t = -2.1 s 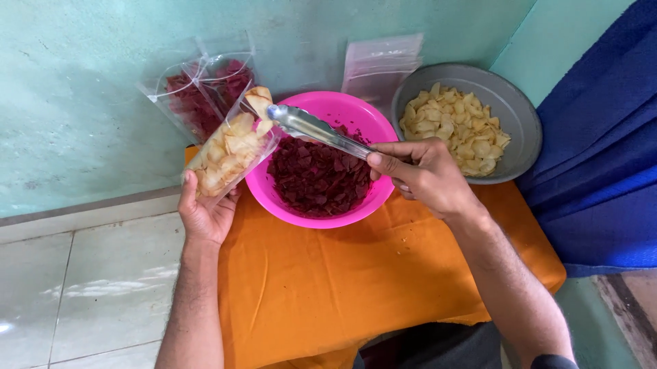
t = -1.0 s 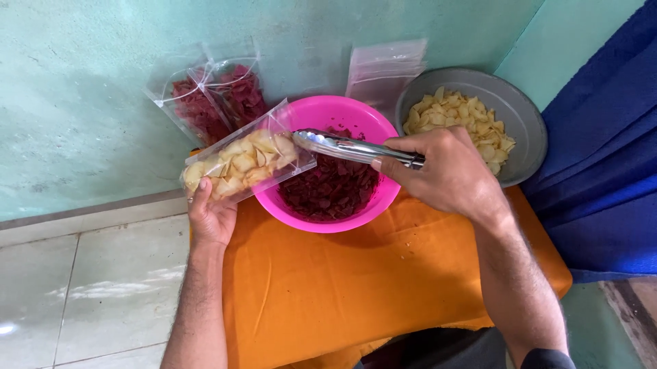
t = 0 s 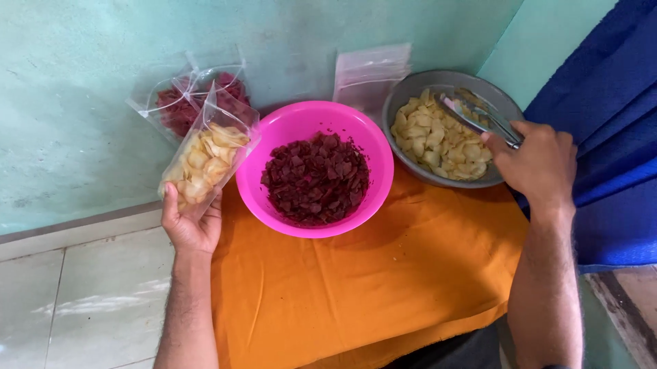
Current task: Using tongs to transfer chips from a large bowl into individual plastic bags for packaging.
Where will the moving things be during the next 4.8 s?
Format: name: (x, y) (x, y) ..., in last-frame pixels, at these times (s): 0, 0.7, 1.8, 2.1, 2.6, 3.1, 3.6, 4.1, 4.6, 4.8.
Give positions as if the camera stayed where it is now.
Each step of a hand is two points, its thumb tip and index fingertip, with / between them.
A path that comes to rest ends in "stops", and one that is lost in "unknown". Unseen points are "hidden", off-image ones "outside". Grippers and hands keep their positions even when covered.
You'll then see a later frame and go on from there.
metal tongs: (483, 120) (474, 131) (319, 151) (313, 142) (338, 122) (480, 128) (468, 129) (464, 125) (430, 123) (373, 136)
clear plastic bag of yellow chips: (208, 156) (212, 161) (232, 166) (234, 162) (219, 159) (176, 160) (196, 166) (207, 164) (218, 166) (226, 167)
small bunch of yellow chips: hidden hidden hidden hidden hidden hidden hidden (417, 97) (371, 97) (309, 113)
left hand: (169, 184)/(190, 161) (173, 184)/(190, 161) (186, 182)/(195, 163) (191, 185)/(194, 166) (169, 178)/(184, 164) (155, 184)/(190, 168) (153, 185)/(179, 165) (157, 183)/(183, 160) (162, 181)/(188, 159) (164, 174)/(187, 167)
right hand: (487, 136)/(501, 124) (479, 142)/(493, 128) (361, 161)/(355, 155) (354, 149)/(349, 155) (383, 135)/(375, 132) (486, 139)/(506, 126) (472, 142)/(484, 136) (476, 137)/(488, 128) (465, 142)/(460, 140) (417, 151)/(409, 146)

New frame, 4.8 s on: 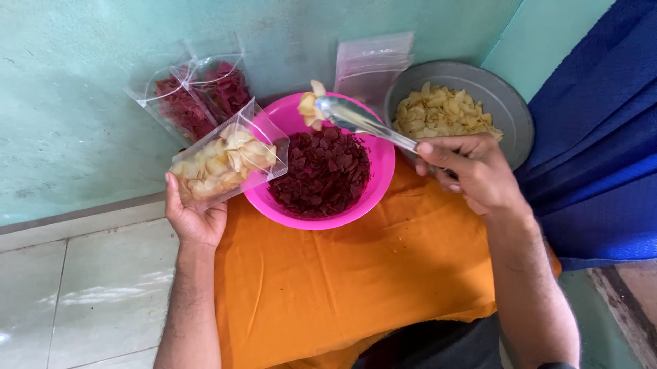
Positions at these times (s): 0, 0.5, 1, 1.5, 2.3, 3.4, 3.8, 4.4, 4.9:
metal tongs: (378, 129) (320, 145) (332, 126) (474, 131) (465, 141) stops
clear plastic bag of yellow chips: (228, 161) (230, 158) (217, 155) (221, 155) (218, 161) (203, 154) (246, 126) (271, 98) (277, 107)
small bunch of yellow chips: (312, 106) (249, 126) hidden hidden hidden hidden hidden hidden hidden
left hand: (165, 167)/(188, 160) (165, 166)/(188, 159) (159, 168)/(184, 160) (167, 176)/(194, 154) (181, 166)/(210, 165) (229, 190)/(180, 154) (252, 170)/(208, 129) (249, 153)/(227, 128) (277, 168)/(244, 133)
right hand: (423, 145)/(414, 140) (356, 158)/(350, 152) (361, 140)/(358, 124) (472, 146)/(498, 135) (216, 204)/(217, 102) (188, 178)/(208, 125) (235, 126)/(278, 82) (282, 96)/(309, 67) (295, 72)/(306, 42)

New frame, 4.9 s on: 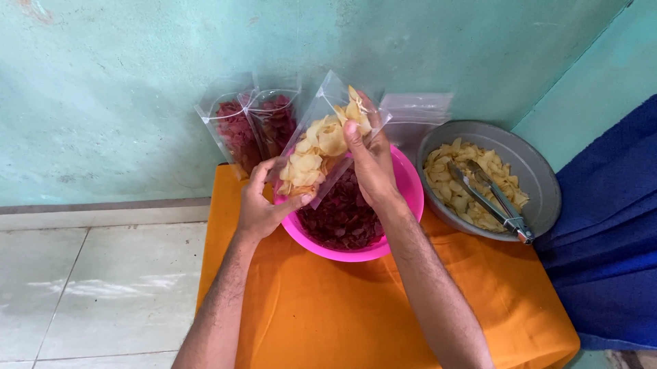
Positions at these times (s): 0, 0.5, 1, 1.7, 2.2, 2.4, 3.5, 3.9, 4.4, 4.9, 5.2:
clear plastic bag of yellow chips: (323, 144) (326, 141) (317, 123) (320, 143) (317, 148) (314, 150) (317, 145) (325, 134) (323, 126) (318, 143) (314, 145)
left hand: (311, 198)/(286, 160) (333, 201)/(301, 133) (332, 144)/(303, 107) (339, 161)/(293, 105) (336, 163)/(316, 129) (333, 161)/(308, 126) (332, 164)/(312, 126) (332, 156)/(306, 109) (349, 174)/(320, 130) (325, 155)/(319, 113) (310, 152)/(304, 112)
right hand: (349, 118)/(359, 92) (357, 113)/(349, 87) (321, 148)/(326, 118) (330, 206)/(329, 171) (326, 211)/(329, 176) (326, 211)/(326, 173) (321, 206)/(324, 175) (320, 198)/(333, 172) (324, 198)/(348, 147) (318, 213)/(336, 151) (314, 213)/(332, 148)

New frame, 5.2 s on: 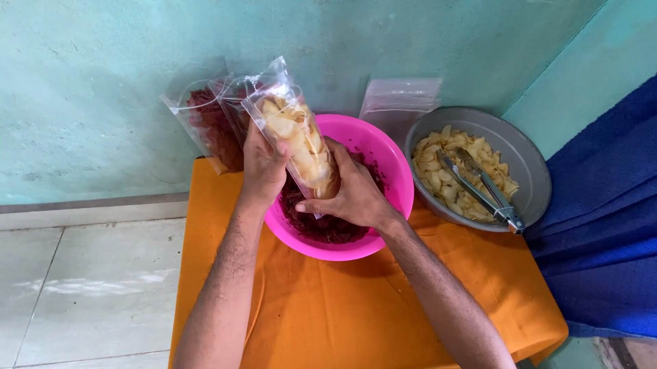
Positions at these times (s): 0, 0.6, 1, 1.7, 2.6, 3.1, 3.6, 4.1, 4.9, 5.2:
clear plastic bag of yellow chips: (295, 135) (299, 137) (295, 135) (292, 133) (284, 141) (313, 120) (222, 94) (216, 148) (227, 143) (228, 142)
left hand: (289, 143)/(282, 99) (280, 131)/(283, 110) (261, 133)/(277, 99) (308, 127)/(288, 94) (262, 111)/(274, 89) (326, 143)/(314, 111) (258, 138)/(198, 87) (238, 171)/(192, 151) (254, 183)/(217, 167) (260, 186)/(204, 156)
right hand: (297, 209)/(315, 138) (298, 205)/(319, 134) (298, 204)/(321, 133) (298, 197)/(333, 130) (292, 209)/(311, 149) (318, 168)/(322, 143) (319, 178)/(330, 127) (323, 176)/(332, 134) (345, 163)/(341, 145) (410, 117)/(412, 101)

